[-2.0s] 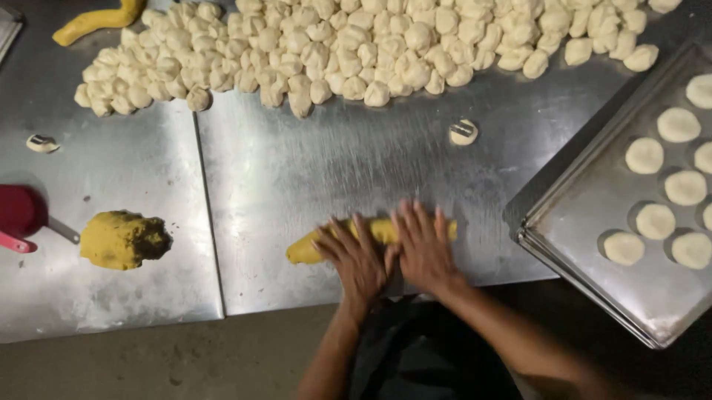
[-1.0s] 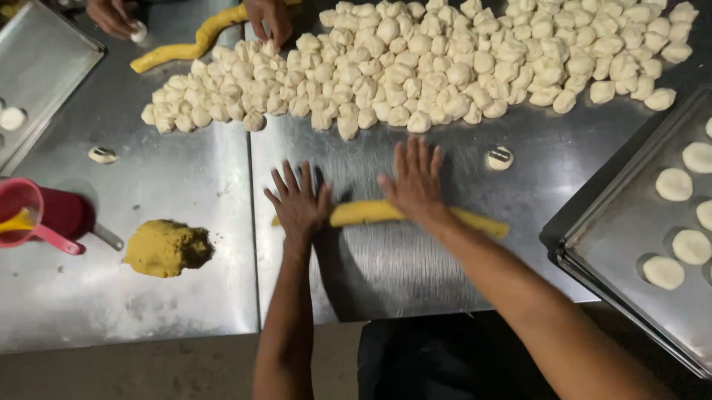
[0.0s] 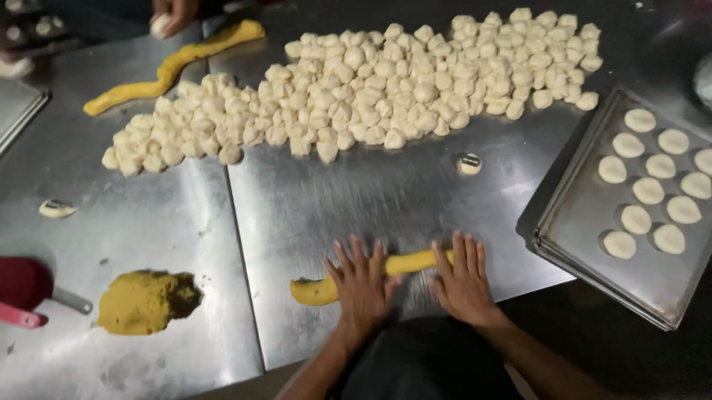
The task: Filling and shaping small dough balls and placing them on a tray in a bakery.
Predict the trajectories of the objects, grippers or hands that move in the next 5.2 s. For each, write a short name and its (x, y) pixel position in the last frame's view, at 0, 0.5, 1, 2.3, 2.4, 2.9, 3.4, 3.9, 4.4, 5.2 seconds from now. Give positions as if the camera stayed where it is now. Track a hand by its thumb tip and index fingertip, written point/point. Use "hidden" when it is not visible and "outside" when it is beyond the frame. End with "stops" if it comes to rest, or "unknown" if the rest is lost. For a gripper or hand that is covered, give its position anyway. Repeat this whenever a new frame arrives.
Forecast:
long yellow filling rope: (392, 266) (375, 248) (392, 242) (359, 205) (355, 205) (357, 192) (355, 202) (345, 198) stops
white dough ball: hidden hidden hidden hidden hidden (349, 163) (451, 214) (445, 239) (519, 212) (511, 234)
small piece of yellow filling: hidden hidden hidden hidden hidden hidden hidden (458, 214) (504, 226) hidden
left hand: (399, 276)/(376, 242) (363, 267)/(355, 233) (456, 215)/(439, 182) (360, 141)/(351, 133) (353, 136)/(347, 133) (347, 169)/(339, 167) (443, 227)/(431, 213) (430, 240)/(425, 237) (515, 230)/(497, 214) (491, 243)/(491, 215)
right hand: (429, 276)/(437, 241) (444, 262)/(456, 231) (474, 200)/(501, 173) (449, 230)/(452, 217) (446, 229)/(447, 220) (441, 221)/(449, 207) (452, 224)/(452, 208) (458, 216)/(455, 213) (511, 221)/(502, 201) (499, 243)/(498, 221)

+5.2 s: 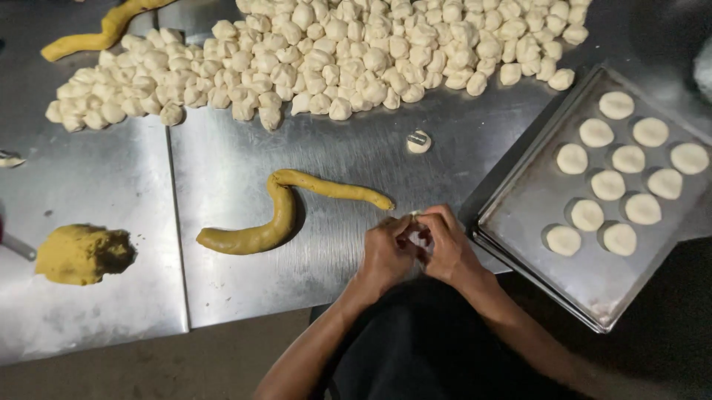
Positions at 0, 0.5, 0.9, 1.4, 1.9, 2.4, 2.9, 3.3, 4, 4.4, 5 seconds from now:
white dough ball: (417, 237) (411, 235) (391, 252) (472, 258) (601, 254) (603, 273) stops
white dough ball: hidden hidden hidden hidden hidden hidden hidden hidden (300, 240) (373, 200) (445, 225)
small piece of yellow filling: hidden hidden hidden hidden hidden hidden hidden hidden hidden (421, 212) (458, 226)
left hand: (411, 241)/(415, 212) (315, 237)/(326, 215) (304, 234)/(311, 221) (401, 245)/(408, 236) (544, 269)/(571, 237) (572, 257)/(583, 219) (409, 146)/(406, 134) (348, 116)/(341, 108) (295, 243)/(296, 227) (369, 214)/(368, 197) (449, 226)/(444, 217)
right hand: (417, 243)/(416, 221) (416, 226)/(423, 215) (396, 209)/(426, 189) (479, 260)/(481, 247) (588, 267)/(599, 252) (582, 262)/(600, 240) (608, 293)/(611, 277) (542, 235)/(540, 226) (378, 208)/(383, 198) (423, 225)/(420, 208) (463, 242)/(459, 213)

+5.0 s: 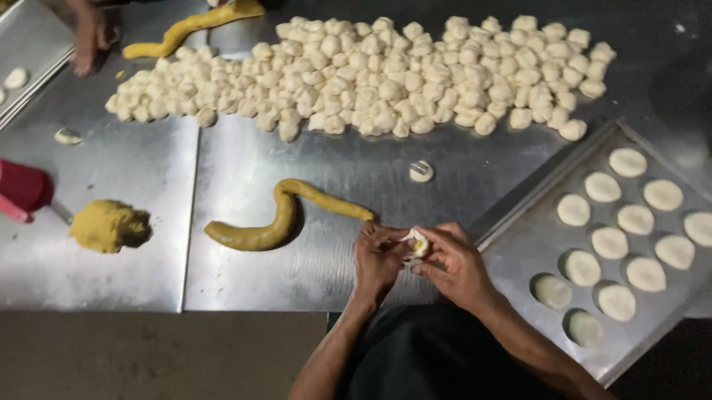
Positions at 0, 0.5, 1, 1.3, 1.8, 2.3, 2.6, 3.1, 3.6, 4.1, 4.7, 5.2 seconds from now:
white dough ball: (415, 244) (400, 241) (396, 259) (381, 260) (388, 276) (525, 223) (531, 212) (529, 218) stops
white dough ball: hidden hidden hidden hidden hidden hidden hidden hidden hidden hidden (316, 263) (251, 268)
left hand: (411, 244)/(409, 236) (375, 269)/(381, 233) (284, 253)/(294, 237) (277, 248)/(287, 235) (318, 241)/(327, 231) (397, 272)/(406, 263) (400, 233)/(403, 225) (451, 114)/(447, 96) (482, 128)/(480, 109) (367, 268)/(366, 259) (322, 258)/(329, 249) (253, 273)/(256, 260)
right hand: (419, 260)/(418, 233) (399, 258)/(393, 241) (398, 236)/(419, 224) (386, 216)/(429, 208) (398, 275)/(412, 270) (515, 232)/(526, 218) (505, 223)/(530, 206) (544, 261)/(545, 248) (514, 199)/(513, 190) (448, 101)/(461, 82) (373, 226)/(374, 209) (365, 211)/(363, 208)

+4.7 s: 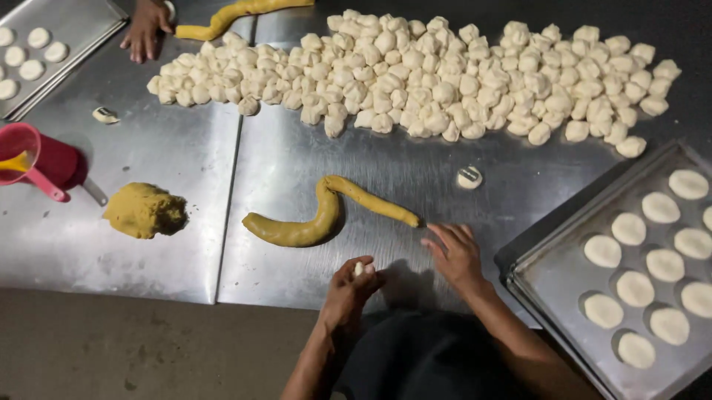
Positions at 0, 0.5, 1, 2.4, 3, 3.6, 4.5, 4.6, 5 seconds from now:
white dough ball: (635, 350) (635, 350) (635, 350) (635, 350) (635, 350) (635, 350) (607, 342) stops
white dough ball: (363, 270) (296, 268) (343, 244) (419, 262) (409, 284) (460, 299) (559, 263) (557, 265) (546, 272)
small piece of yellow filling: hidden (409, 224) (431, 246) hidden hidden hidden hidden hidden hidden
left hand: (370, 267)/(375, 258) (301, 274)/(304, 260) (343, 254)/(348, 241) (396, 283)/(413, 245) (331, 256)/(346, 240) (359, 258)/(371, 247) (547, 319)/(561, 271) (551, 320)/(560, 270) (538, 322)/(552, 277)
right hand: (424, 241)/(427, 224) (414, 224)/(413, 221) (430, 252)/(433, 238) (436, 279)/(431, 265) (418, 241)/(456, 230) (464, 299)/(478, 292) (585, 356)/(616, 336) (581, 358)/(612, 337) (554, 346)/(585, 323)

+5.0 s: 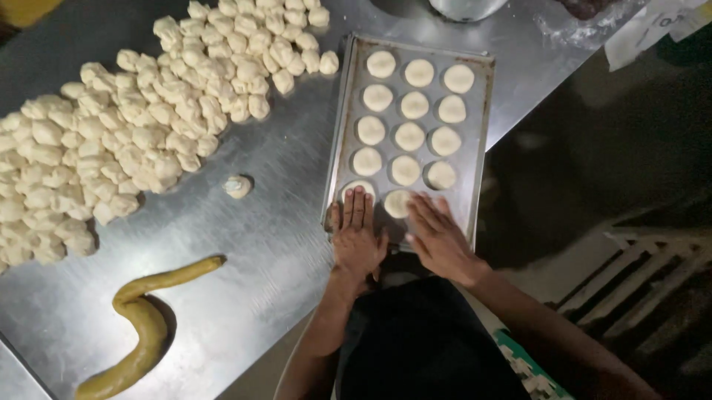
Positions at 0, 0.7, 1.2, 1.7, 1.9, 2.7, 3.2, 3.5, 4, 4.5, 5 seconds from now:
white dough ball: (434, 204) (437, 210) (450, 198) stops
white dough ball: (358, 194) (370, 186) stops
left hand: (388, 230)/(366, 193) (422, 225)/(408, 194) (430, 207)/(413, 188) (378, 301)/(370, 296) (352, 289)/(344, 283) (283, 290)/(271, 296) (277, 288)/(265, 293) (277, 287)/(270, 293) (278, 277)/(272, 284) stops
right hand: (409, 237)/(410, 204) (447, 222)/(438, 193) (445, 166)/(441, 158) (414, 34)/(424, 6) (390, 43)/(410, 15) (359, 51)/(383, 15) (417, 53)/(440, 18) (432, 81)/(464, 47) (380, 76)/(402, 40) (338, 105)/(351, 67) (372, 120)/(383, 81)

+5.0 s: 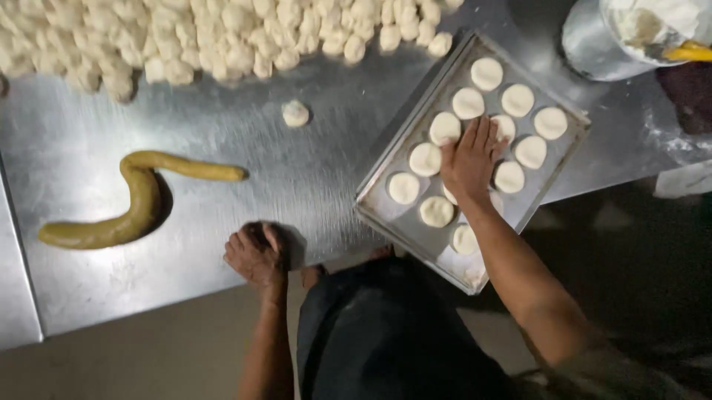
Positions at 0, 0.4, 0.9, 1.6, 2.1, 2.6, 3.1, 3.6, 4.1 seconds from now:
small razor blade: (294, 112) (294, 112) (294, 112) (294, 112) (285, 122) (408, 203) (409, 191) (418, 181) (437, 166)
left hand: (265, 224)/(251, 229) (262, 227)/(251, 227) (259, 238)/(250, 232) (258, 245)/(242, 235) (263, 247)/(248, 238) (259, 245)/(250, 240) (258, 250)/(244, 246) (254, 253)/(240, 253) (253, 256)/(240, 254)
right hand: (437, 131)/(467, 102) (473, 167)/(505, 146) (456, 171)/(498, 154) (369, 147)/(389, 124) (295, 125)/(293, 119) (413, 208)/(412, 201) (417, 197)/(414, 189) (428, 188)/(426, 181) (439, 169)/(436, 162)

